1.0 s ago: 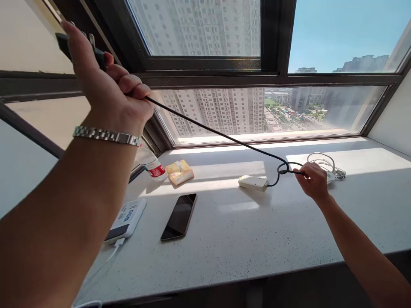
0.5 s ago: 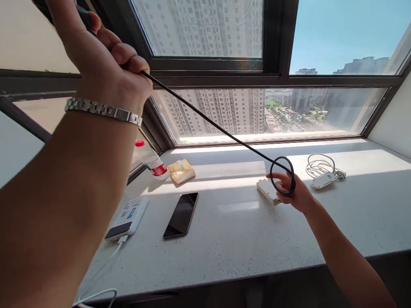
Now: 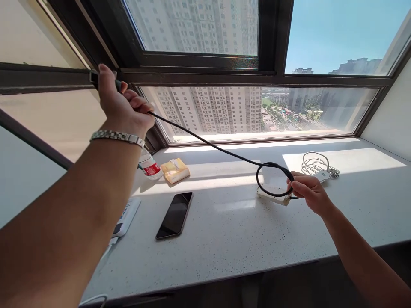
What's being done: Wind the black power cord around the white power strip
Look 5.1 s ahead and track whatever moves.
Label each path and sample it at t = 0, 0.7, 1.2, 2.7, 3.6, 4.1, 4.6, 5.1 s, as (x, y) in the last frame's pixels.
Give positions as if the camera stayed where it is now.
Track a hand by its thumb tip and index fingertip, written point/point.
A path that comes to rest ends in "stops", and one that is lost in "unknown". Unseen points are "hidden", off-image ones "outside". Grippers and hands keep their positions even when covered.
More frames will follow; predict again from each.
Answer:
white power strip with black cord: (274, 195) (277, 201) (266, 197) (261, 197) (261, 199) (259, 198) (257, 199) (261, 196)
left hand: (98, 72)/(123, 87) (264, 179)/(270, 188) (245, 174)/(251, 185) (237, 170)/(240, 174) (240, 152)/(241, 154) (164, 135)/(182, 138) (258, 163)/(260, 180) unknown
right hand: (292, 183)/(290, 196) (296, 172)/(286, 170) (296, 175)/(293, 184) (328, 166)/(323, 175) (279, 228)/(268, 215) (299, 211)/(314, 224) (272, 158)/(272, 164) (294, 148)/(294, 158)

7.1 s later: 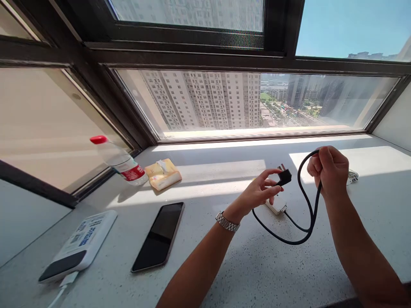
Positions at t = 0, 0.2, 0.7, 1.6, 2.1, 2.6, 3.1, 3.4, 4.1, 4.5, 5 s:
white power strip with black cord: (274, 204) (264, 191) (266, 194) (296, 206) (289, 187) (236, 207) (255, 210) (255, 214) (253, 222) (247, 228) (251, 233)
left hand: (282, 188)/(281, 173) (298, 211)/(292, 195) (231, 154)/(226, 162) (261, 177)/(262, 169) (286, 215)/(275, 204) (223, 155)/(226, 167) (242, 161)/(236, 163) (240, 159)/(226, 155) (261, 166)/(255, 161) (263, 172)/(257, 165) (263, 173)/(266, 181)
right hand: (322, 146)/(315, 158) (298, 156)/(297, 166) (271, 195)/(267, 191) (277, 183)/(286, 184) (292, 175)/(285, 174) (248, 216)/(239, 187) (248, 210)/(245, 192) (275, 182)/(241, 185) (260, 181)/(246, 179) (254, 182)/(245, 183) (261, 180)/(253, 174)

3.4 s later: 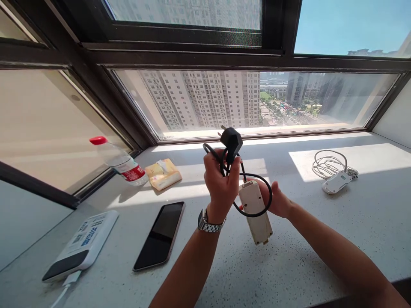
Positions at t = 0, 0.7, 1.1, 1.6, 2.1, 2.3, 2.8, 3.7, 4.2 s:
white power strip with black cord: (255, 212) (253, 220) (247, 226) (250, 231) (257, 219) (264, 214) (266, 217) stops
left hand: (239, 157)/(225, 154) (260, 165)/(255, 160) (262, 170)/(257, 164) (262, 172)/(266, 179) (256, 169)/(257, 169) (250, 188)/(258, 161) (263, 171)/(254, 174) (264, 169)/(258, 164) (253, 162)/(240, 177)
right hand: (275, 180)/(241, 183) (260, 179)/(245, 177) (254, 180)/(244, 182) (261, 178)/(252, 173) (265, 170)/(267, 179) (271, 164)/(274, 174) (266, 170)/(273, 181) (272, 174)/(269, 161) (270, 182)/(264, 181)

